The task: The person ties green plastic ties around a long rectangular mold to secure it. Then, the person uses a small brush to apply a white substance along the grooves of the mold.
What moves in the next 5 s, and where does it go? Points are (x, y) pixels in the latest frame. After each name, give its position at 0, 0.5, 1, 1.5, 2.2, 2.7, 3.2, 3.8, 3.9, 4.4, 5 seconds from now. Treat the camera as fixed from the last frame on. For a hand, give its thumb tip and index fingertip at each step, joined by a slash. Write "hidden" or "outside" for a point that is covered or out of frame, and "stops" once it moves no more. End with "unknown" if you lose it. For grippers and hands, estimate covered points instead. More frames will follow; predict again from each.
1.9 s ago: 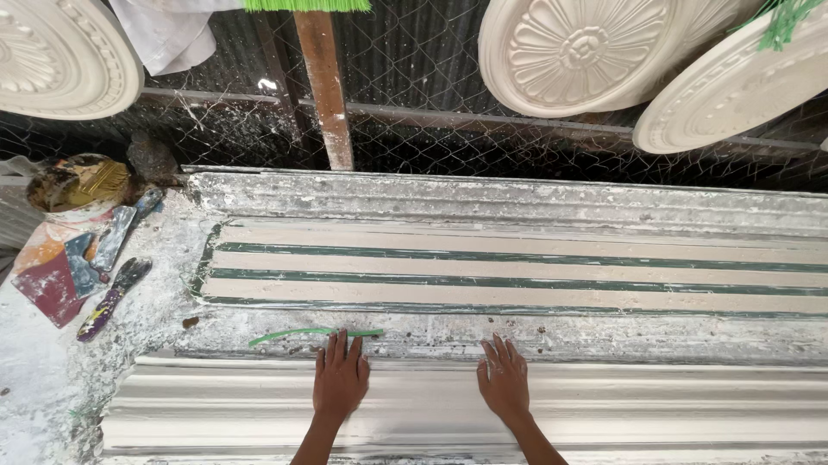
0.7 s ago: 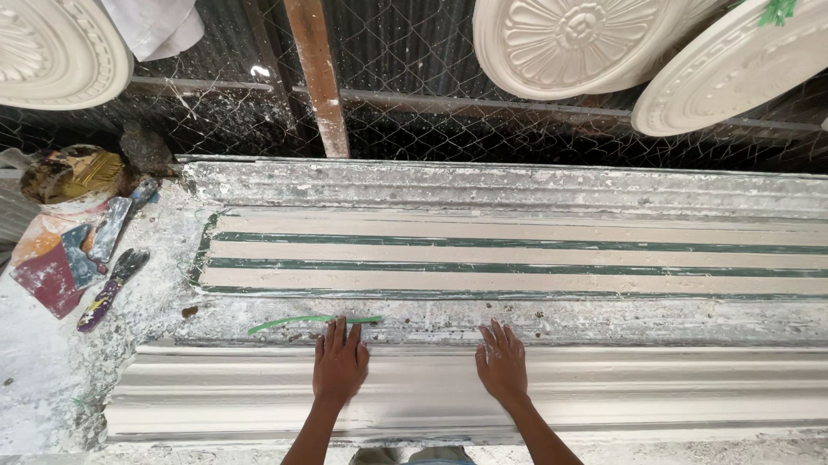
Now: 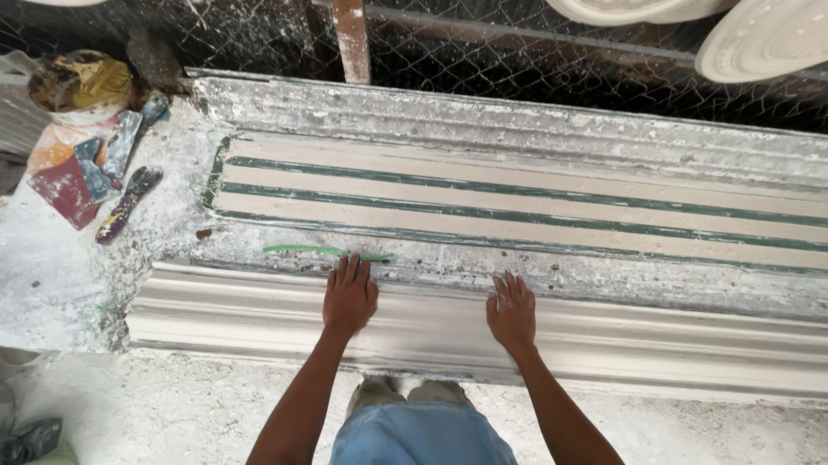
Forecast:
green plastic tie strip: (323, 249) (358, 316) (409, 316) (324, 295) (268, 276) (263, 295) (254, 320) (257, 291) (257, 292) (256, 310) (258, 311)
left hand: (372, 280)/(365, 260) (386, 303)/(383, 283) (413, 332)/(407, 336) (333, 322)/(329, 316) (279, 290)/(287, 287) (282, 285)/(289, 282) (291, 283)/(296, 282) (291, 302)/(287, 281) (293, 302)/(290, 287) stops
right hand: (492, 295)/(497, 277) (486, 298)/(487, 281) (423, 318)/(417, 314) (351, 303)/(348, 298) (308, 300)/(314, 290) (305, 302)/(309, 289) (309, 296)/(312, 286) (310, 291)/(312, 295) (310, 293)/(313, 298) (305, 294)/(311, 292) (304, 288)/(308, 293)

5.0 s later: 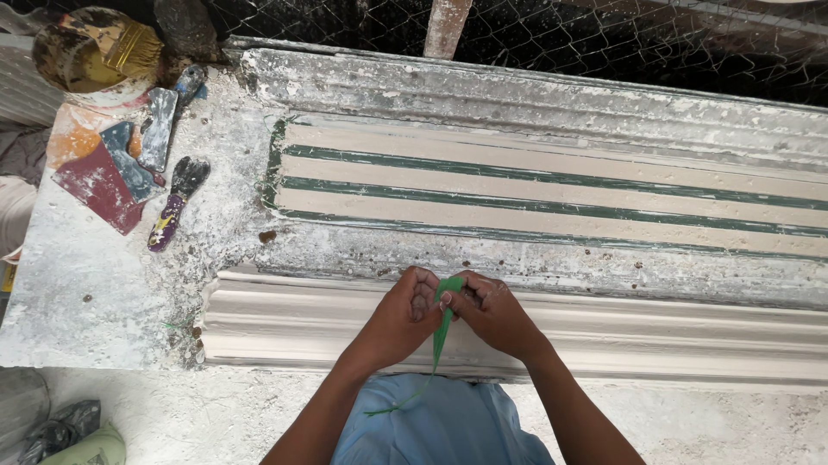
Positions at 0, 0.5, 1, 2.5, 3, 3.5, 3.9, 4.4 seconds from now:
green plastic tie strip: (440, 338) (443, 337) (443, 313) (445, 319) (449, 296) (628, 258) (450, 312) (452, 317)
thin green plastic tie: hidden hidden hidden hidden hidden (369, 286) (357, 265) (357, 265)
left hand: (443, 310)/(438, 296) (439, 299)/(434, 296) (429, 286)/(423, 285) (448, 284)/(445, 277) (437, 278)/(433, 274) (319, 244)/(316, 245) (412, 267)/(415, 250) (448, 283)/(445, 275)
right hand: (447, 298)/(445, 300) (445, 296)/(448, 295) (461, 294)/(457, 294) (455, 286)/(454, 283) (458, 286)/(457, 287) (694, 251)/(686, 254) (463, 281)/(459, 280) (457, 281)/(458, 279)

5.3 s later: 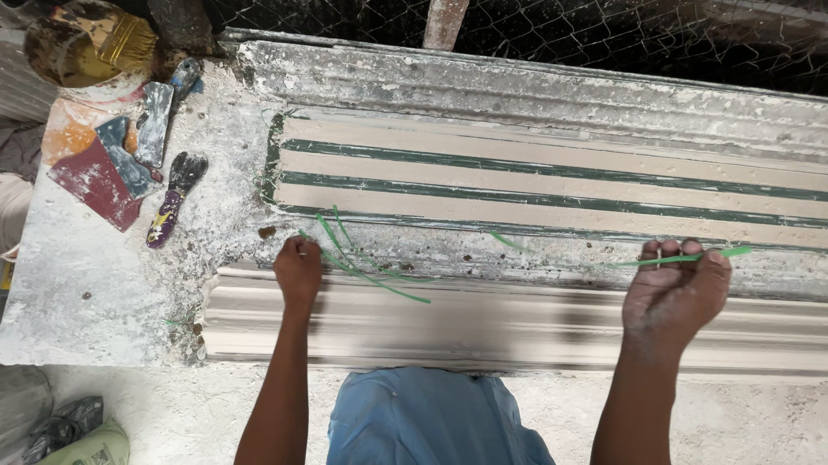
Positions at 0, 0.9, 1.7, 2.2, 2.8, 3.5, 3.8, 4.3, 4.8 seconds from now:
green plastic tie strip: (644, 262) (451, 323) (452, 308) (460, 300) (495, 249) (447, 277) (451, 290) (462, 288) (490, 285)
left hand: (309, 241)/(308, 239) (419, 280)/(428, 289) (438, 273)/(437, 258) (413, 284)/(425, 274) (446, 286)/(444, 280) (473, 330)/(480, 331) (457, 304)/(467, 299) (454, 277)/(457, 282) (488, 297)/(490, 285)
right hand: (707, 252)/(697, 259) (478, 256)/(461, 267) (459, 268)/(445, 276) (477, 285)/(457, 273) (463, 266)/(445, 264) (466, 313)/(462, 315) (463, 300)/(459, 300) (468, 284)/(468, 278) (489, 285)/(500, 287)

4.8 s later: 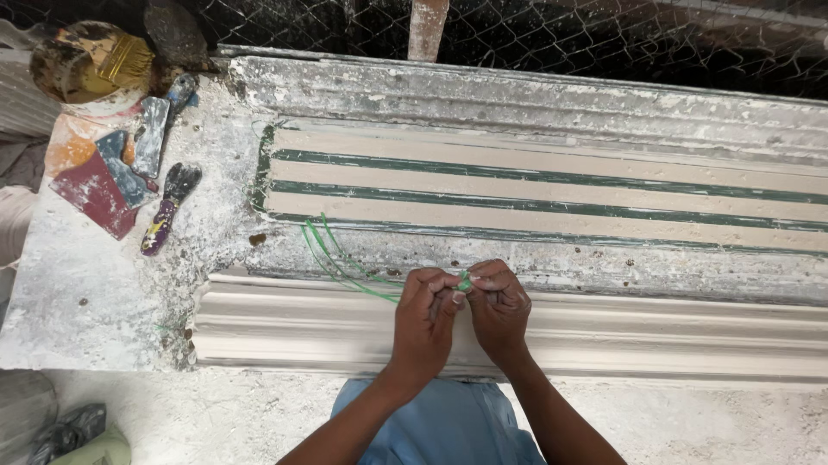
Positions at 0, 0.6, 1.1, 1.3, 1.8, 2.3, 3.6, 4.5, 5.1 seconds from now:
green plastic tie strip: (463, 283) (493, 280) (547, 293) (554, 292) (536, 278) (544, 277) (545, 275) (516, 283) (553, 281)
left hand: (459, 294)/(461, 282) (490, 285)/(494, 286) (560, 286)/(554, 286) (571, 289)/(562, 280) (545, 278)/(537, 269) (549, 290)/(550, 302) (534, 280)/(546, 286) (508, 260)/(497, 261) (556, 305)/(553, 311)
right hand: (465, 283)/(475, 285) (497, 291)/(499, 278) (563, 284)/(565, 282) (572, 280)/(572, 280) (565, 258)/(561, 256) (561, 274)/(554, 283) (582, 268)/(583, 275) (547, 301)/(551, 304) (578, 276)/(577, 276)

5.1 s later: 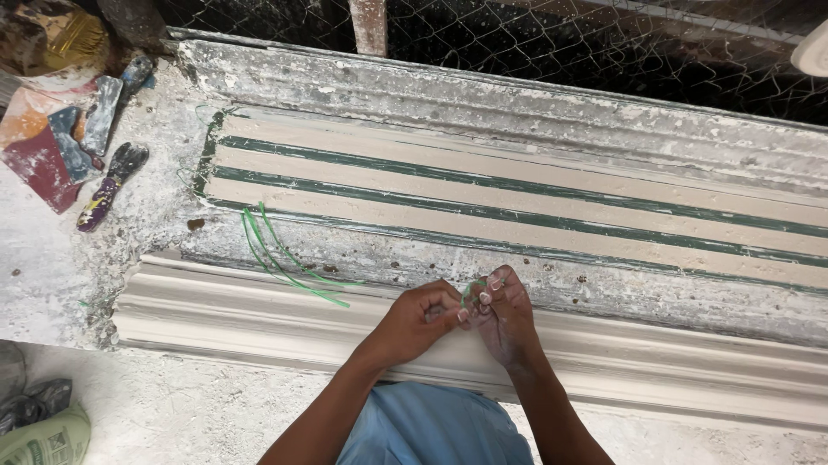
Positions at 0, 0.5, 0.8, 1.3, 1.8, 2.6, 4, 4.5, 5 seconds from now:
green plastic tie strip: (467, 291) (438, 293) (465, 276) (372, 203) stops
thin green plastic tie: (286, 254) (286, 254) (286, 254) (286, 254) (282, 247) (480, 283) (467, 342) (501, 279) (471, 267)
left hand: (461, 315)/(458, 321) (419, 277)/(414, 265) (414, 277)/(421, 284) (361, 229)/(353, 223) (343, 285)/(345, 278) (452, 314)/(453, 310) (430, 306)/(450, 293) (454, 290)/(454, 291) (460, 317)/(462, 305)
right hand: (490, 286)/(491, 287) (461, 301)/(466, 301) (484, 270)/(480, 272) (492, 275)/(484, 273) (475, 283)/(467, 282) (492, 263)/(477, 268) (458, 305)/(452, 309) (461, 293)/(444, 287) (469, 289)/(455, 285)

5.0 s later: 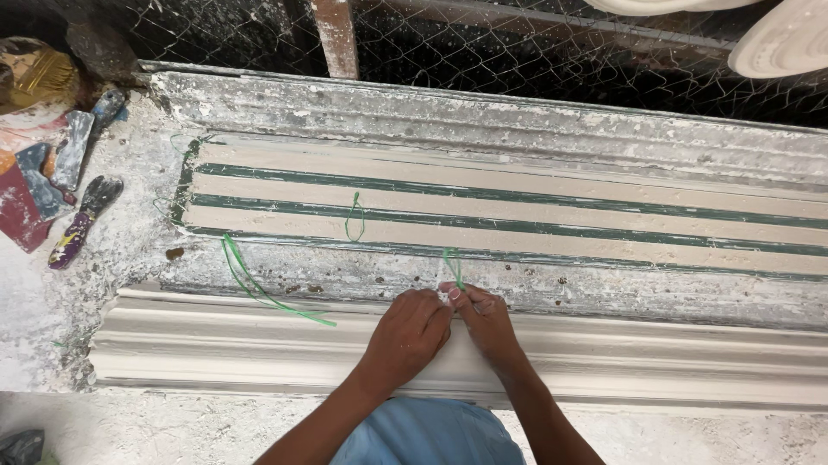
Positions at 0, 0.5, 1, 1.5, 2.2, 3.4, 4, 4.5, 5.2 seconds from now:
thin green plastic tie: (454, 270) (453, 291) (453, 315) (466, 311) (458, 306) (449, 302) (465, 292) (470, 321) (464, 307)
left hand: (447, 321)/(448, 309) (459, 343)/(468, 333) (445, 301)/(451, 309) (455, 310)/(461, 308) (449, 310)/(458, 304) (455, 304)/(454, 292) (446, 305)/(453, 303) (450, 314)/(430, 333) (446, 328)/(466, 331)
right hand: (455, 295)/(441, 292) (466, 331)/(458, 334) (457, 304)/(461, 301) (465, 311)/(480, 311) (460, 302)/(461, 296) (479, 289)/(473, 285) (451, 300)/(448, 280) (500, 310)/(493, 323) (481, 283)/(480, 286)

